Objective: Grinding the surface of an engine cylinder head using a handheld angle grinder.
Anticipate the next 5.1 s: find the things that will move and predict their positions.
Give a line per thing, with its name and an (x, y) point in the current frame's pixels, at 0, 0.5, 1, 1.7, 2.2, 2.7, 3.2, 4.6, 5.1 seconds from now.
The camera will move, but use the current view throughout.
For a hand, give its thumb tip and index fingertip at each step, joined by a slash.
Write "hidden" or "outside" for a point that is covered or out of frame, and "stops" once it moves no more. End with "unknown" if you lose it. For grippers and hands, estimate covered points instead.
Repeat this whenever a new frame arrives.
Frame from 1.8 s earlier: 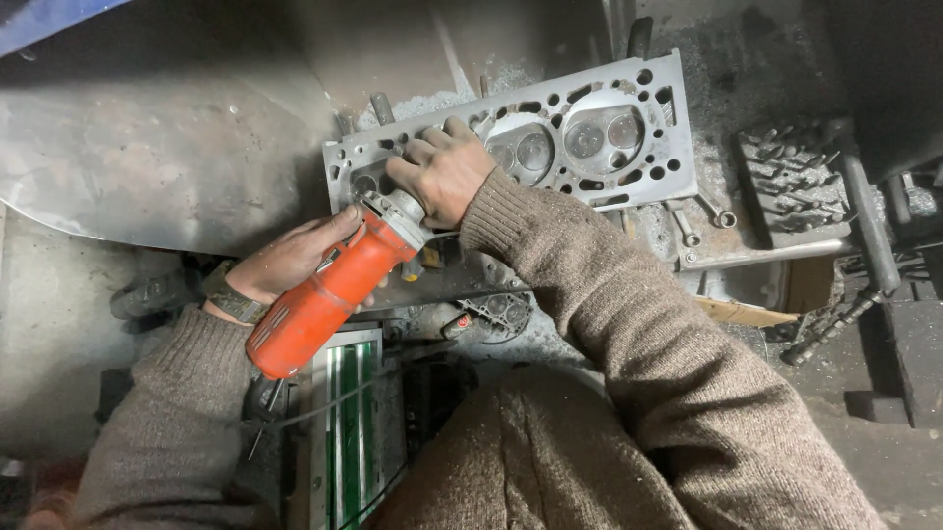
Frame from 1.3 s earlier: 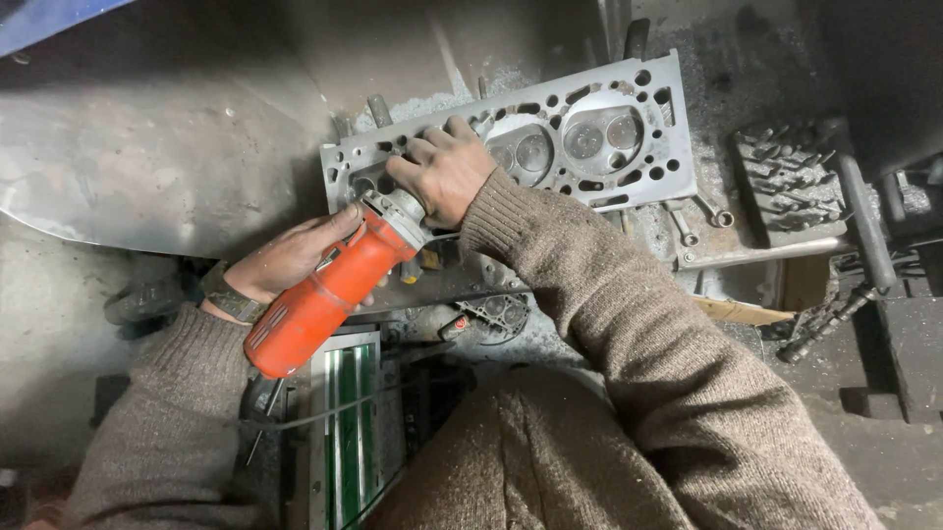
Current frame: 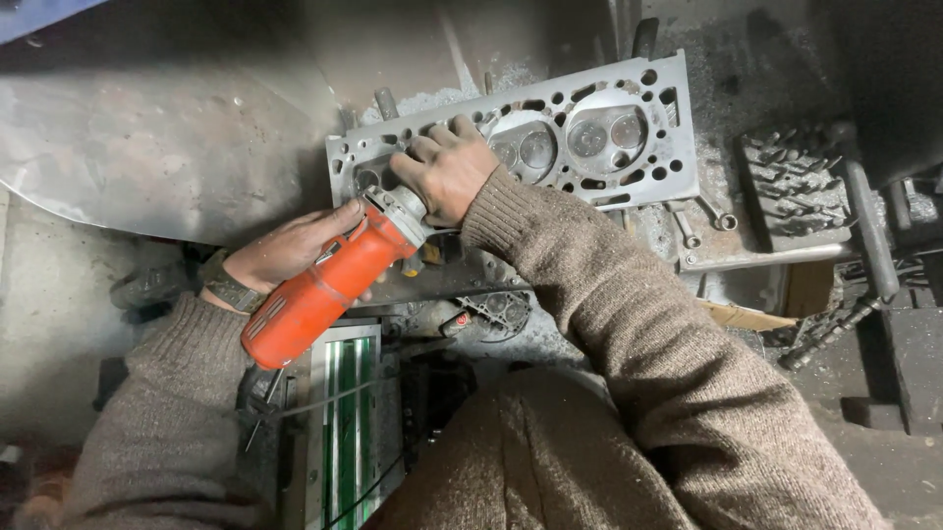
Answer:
orange handheld grinder: (336, 278) (336, 289) (333, 289) (381, 346) (369, 319) (358, 314) (363, 334) (355, 325) (351, 322)
left hand: (358, 207)/(380, 234) (358, 212)/(379, 250) (357, 218)/(379, 250) (366, 284)/(401, 295) (356, 282)/(384, 252) (372, 265)/(382, 258) (353, 265)/(392, 295) (349, 253)/(393, 291) (349, 255)/(385, 291)
right hand: (410, 180)/(403, 160) (407, 189)/(405, 172) (405, 184)/(403, 170) (383, 228)/(391, 221) (368, 211)/(381, 193) (374, 204)/(386, 195) (398, 231)/(377, 217) (394, 226)/(381, 210) (385, 226)/(383, 209)

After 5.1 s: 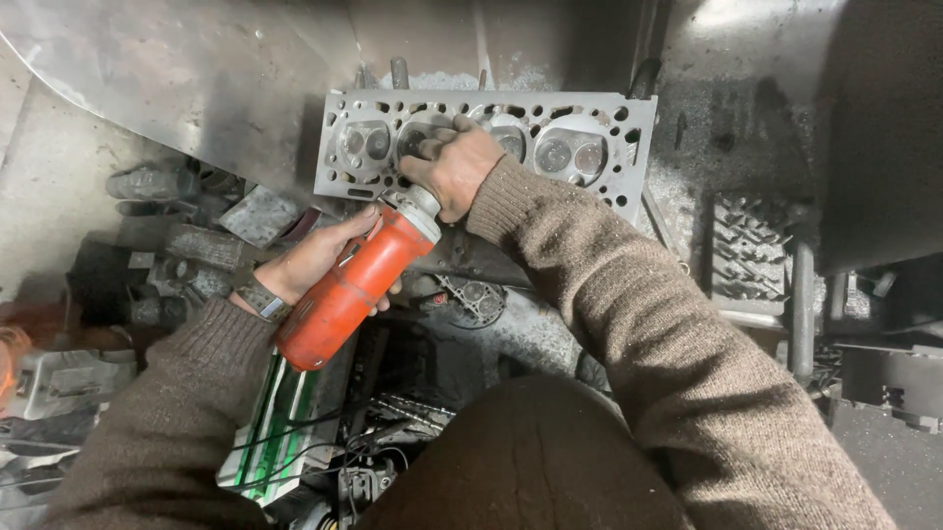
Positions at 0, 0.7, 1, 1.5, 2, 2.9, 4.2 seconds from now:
orange handheld grinder: (359, 280) (358, 281) (355, 280) (349, 277) (347, 276) (342, 265) (349, 281)

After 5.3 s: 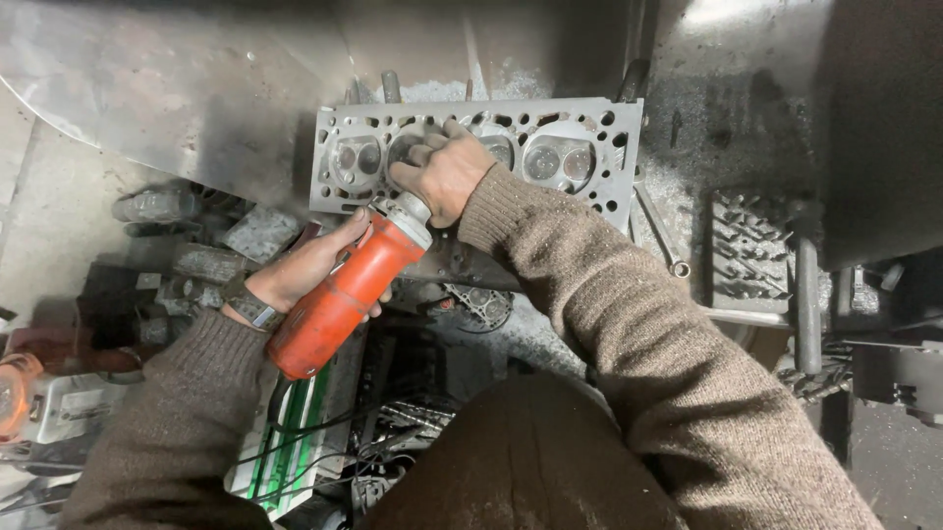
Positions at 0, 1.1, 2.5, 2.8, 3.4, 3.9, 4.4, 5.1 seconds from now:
left hand: (359, 209)/(391, 268) (375, 217)/(402, 259) (359, 210)/(393, 278) (361, 218)/(362, 241) (370, 206)/(389, 252) (377, 202)/(391, 248) (379, 209)/(394, 253) (375, 203)/(392, 257)

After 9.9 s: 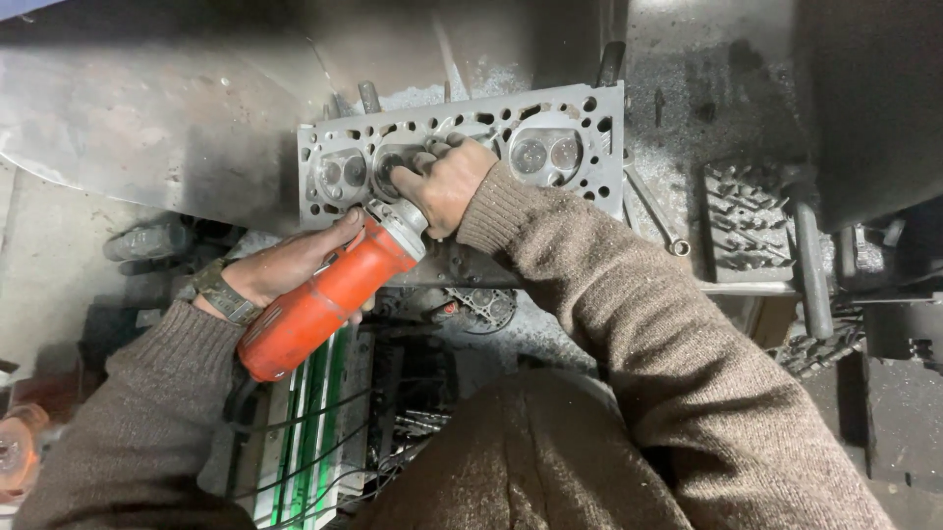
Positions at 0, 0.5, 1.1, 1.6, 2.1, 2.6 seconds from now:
right hand: (413, 201)/(411, 181) (417, 206)/(414, 181) (417, 202)/(413, 180) (415, 212)/(418, 185) (416, 224)/(414, 187) (416, 206)/(421, 186)

